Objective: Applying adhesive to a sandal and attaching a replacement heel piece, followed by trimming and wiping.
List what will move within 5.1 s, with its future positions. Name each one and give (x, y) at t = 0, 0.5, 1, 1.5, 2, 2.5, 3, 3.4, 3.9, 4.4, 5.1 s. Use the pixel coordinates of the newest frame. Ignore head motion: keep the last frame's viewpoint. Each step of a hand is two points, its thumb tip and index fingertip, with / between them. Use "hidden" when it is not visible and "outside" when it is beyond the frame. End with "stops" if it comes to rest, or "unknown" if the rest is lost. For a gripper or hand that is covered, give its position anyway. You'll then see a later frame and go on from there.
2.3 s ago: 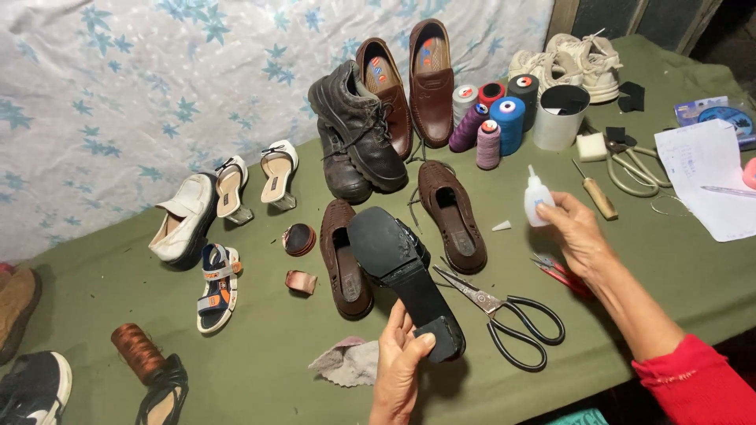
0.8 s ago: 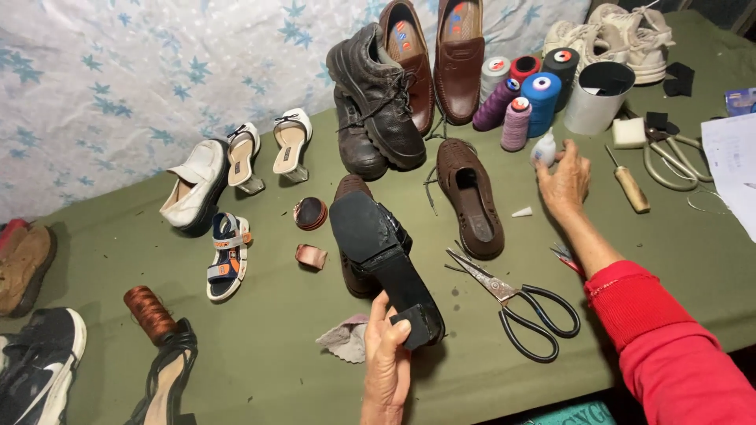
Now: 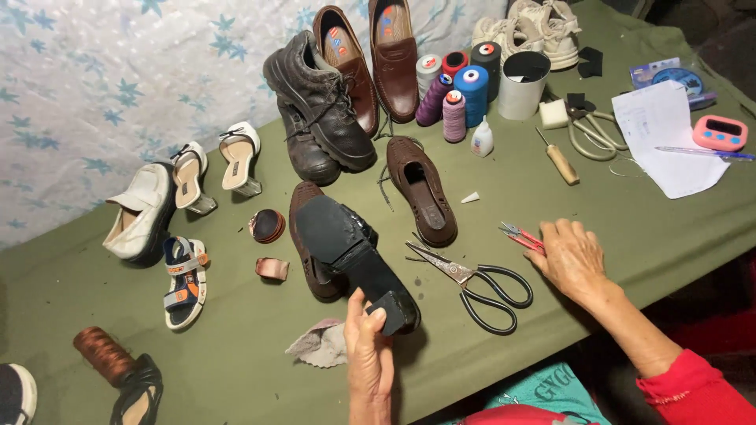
black block-heeled sandal: (357, 260) (364, 263) (355, 263) (343, 266) (350, 262) (364, 257) (389, 262) (396, 262) (433, 269) (412, 262) (394, 287)
red thread snips: (523, 238) (519, 235) (509, 224) (435, 320) (436, 314) (447, 297) (454, 322) (459, 320) (454, 317) (472, 300) (479, 274)
black rubber sole piece: (327, 228) (334, 230) (324, 232) (305, 243) (319, 233) (346, 223) (377, 220) (387, 219) (456, 227) (404, 217) (396, 250)
left hand: (381, 312)/(366, 285) (389, 312)/(371, 288) (388, 310)/(364, 286) (389, 305)/(362, 281) (397, 311)/(362, 288) (403, 324)/(366, 288) (412, 335)/(380, 289) (418, 337)/(387, 289) (421, 344)/(396, 291) (407, 319)/(384, 282) (381, 323)/(385, 327)
right hand: (529, 252)/(547, 235) (510, 236)/(535, 242) (510, 237)/(527, 235) (448, 339)/(438, 327) (448, 331)/(436, 322) (467, 316)/(451, 298) (475, 334)/(460, 320) (479, 332)/(466, 315) (479, 328)/(463, 309) (496, 313)/(477, 304) (497, 288)/(481, 283)

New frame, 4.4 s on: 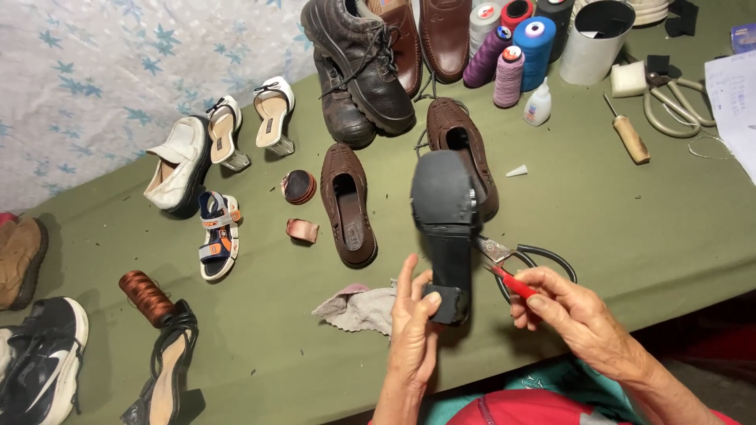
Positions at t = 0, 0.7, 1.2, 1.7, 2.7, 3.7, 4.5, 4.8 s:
black block-heeled sandal: (448, 236) (424, 260) (421, 258) (423, 256) (427, 313) (423, 302) (430, 305) (458, 307)
red thread snips: (512, 282) (518, 257) (519, 252) (509, 264) (460, 301) (451, 310) (472, 323) (634, 279)
black rubber sole piece: (443, 188) (430, 222) (428, 221) (437, 223) hidden hidden hidden (503, 319)
left hand: (439, 295)/(416, 254) (408, 295)/(413, 298) (401, 295)/(400, 302) (411, 310)/(400, 293) (394, 317)/(351, 264) (396, 319)/(356, 265) (405, 332)/(365, 267) (403, 321)/(361, 267)
right hand: (534, 298)/(513, 286) (537, 271)/(520, 264) (537, 269)/(520, 260) (526, 275)/(505, 268) (486, 309)/(474, 290) (476, 319)/(470, 300) (500, 342)/(499, 313) (646, 304)/(645, 261)

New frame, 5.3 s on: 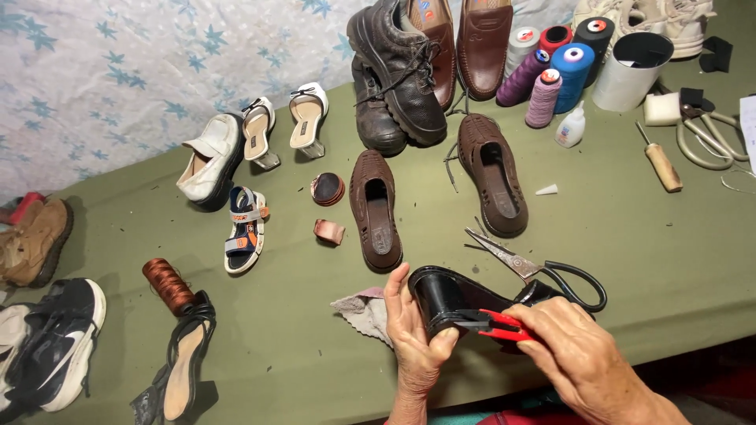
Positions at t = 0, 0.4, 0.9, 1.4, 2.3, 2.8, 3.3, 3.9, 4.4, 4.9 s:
black block-heeled sandal: (467, 300) (461, 301) (464, 304) (462, 310) (488, 319) (498, 316) (498, 313) (514, 323) (497, 303) (493, 263)
red thread snips: (496, 325) (490, 324) (496, 322) (497, 323) (518, 309) (526, 304) (528, 293) (568, 232) (585, 196) (599, 205)
black rubber sole piece: hidden hidden hidden hidden hidden hidden hidden (555, 366) (543, 314) (531, 246)
left hand: (450, 326)/(407, 264) (456, 327)/(414, 264) (461, 330)/(422, 264) (465, 329)/(430, 262) (483, 320)/(454, 240) (489, 316)/(464, 234) (487, 309)/(462, 227) (461, 279)/(434, 224) (418, 279)/(394, 250) (413, 283)/(414, 274)
right hand: (525, 345)/(510, 310) (517, 338)/(502, 310) (527, 334)/(512, 303) (530, 333)/(512, 307) (549, 316)/(526, 293) (555, 311)/(538, 290) (560, 304)/(532, 276) (586, 250)/(568, 226) (597, 210)/(608, 199) (606, 248)/(592, 240)

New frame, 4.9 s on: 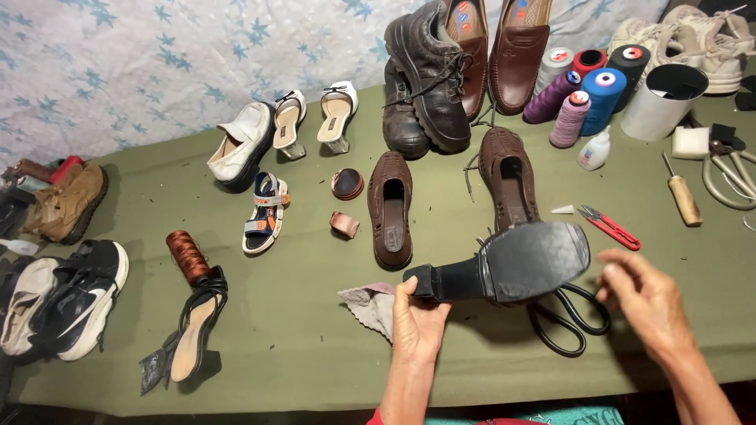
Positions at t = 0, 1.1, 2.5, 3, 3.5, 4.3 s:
black block-heeled sandal: (496, 270) (412, 255) (317, 267) (359, 252) (398, 253) (403, 245)
pink-grey cloth: (367, 308) (367, 308) (375, 300) (450, 261) (467, 187) (468, 231)
black rubber sole piece: (535, 259) (423, 207) (282, 218) (332, 202) (384, 206) (398, 203)
left hand: (417, 280)/(418, 272) (373, 326)/(385, 302) (312, 353)/(338, 315) (345, 326)/(374, 297) (377, 329)/(398, 298) (391, 324)/(401, 290)
right hand: (610, 271)/(598, 261) (467, 300)/(450, 287) (392, 314)/(381, 301) (468, 263)/(457, 251) (489, 203)/(465, 172) (478, 247)/(459, 216)

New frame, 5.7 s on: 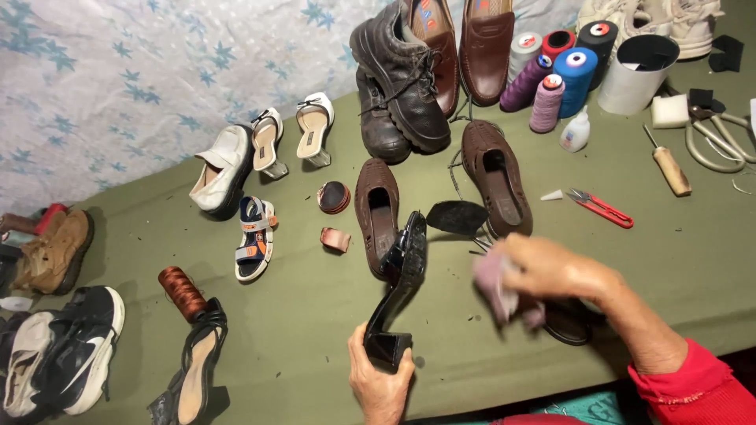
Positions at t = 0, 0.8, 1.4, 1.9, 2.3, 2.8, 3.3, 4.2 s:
black block-heeled sandal: (398, 289) (399, 289) (408, 286) (423, 291) (433, 297) (437, 297) (443, 298) (445, 306)
pink-grey cloth: (501, 287) (483, 330) stops
black rubber sole piece: (456, 217) (453, 217) (433, 231) (423, 233) (432, 243) (435, 247) (442, 249) (438, 256)
left hand: (406, 354)/(366, 326) (407, 355)/(369, 326) (422, 353)/(385, 324) (424, 355)/(407, 326) (426, 342)/(421, 332) (432, 338)/(429, 326) (445, 339)/(438, 316) (418, 292)/(445, 295)
right hand: (489, 278)/(488, 280) (485, 206)/(468, 206) (432, 264)/(437, 238) (441, 262)/(420, 250) (451, 265)/(431, 258) (457, 268)/(433, 262) (470, 268)/(447, 262) (475, 272)/(444, 265)

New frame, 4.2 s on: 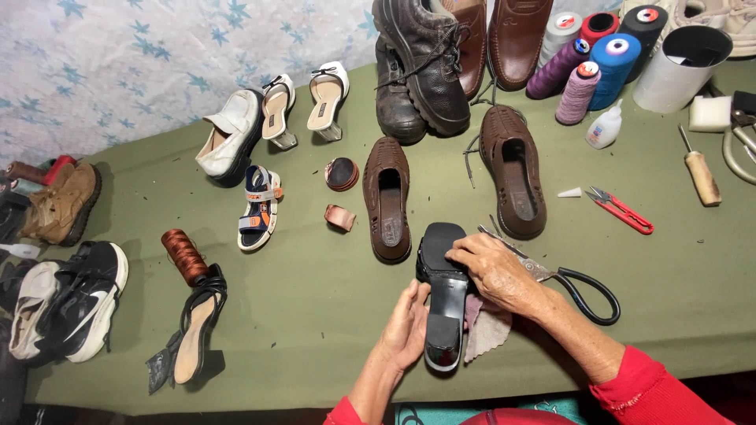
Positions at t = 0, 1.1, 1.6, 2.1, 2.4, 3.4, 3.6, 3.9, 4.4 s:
black block-heeled sandal: (444, 296) (438, 307) (438, 307) (432, 304) (428, 304) (450, 323) (452, 325) (452, 325) (447, 321)
white glue bottle: (604, 128) (604, 128) (604, 128) (604, 126) (618, 136) (540, 272) (531, 273) (526, 273) (516, 298)
black rubber sole piece: (443, 246) (437, 257) (439, 259) (429, 256) (426, 256) (448, 276) (451, 278) (451, 276) (445, 269)
left hand: (419, 281)/(446, 286) (438, 287)/(449, 297) (441, 290)/(453, 301) (433, 290)/(442, 303) (427, 293)/(443, 302) (447, 316)/(442, 329) (452, 318)/(460, 327) (450, 317)/(465, 327) (445, 307)/(460, 323)
right hand: (479, 265)/(448, 255) (484, 278)/(458, 267) (617, 177)/(642, 154) (591, 137)/(618, 129) (603, 155)/(631, 137) (522, 296)/(524, 264) (514, 296)/(519, 268) (514, 295)/(516, 268) (508, 320)/(507, 289)

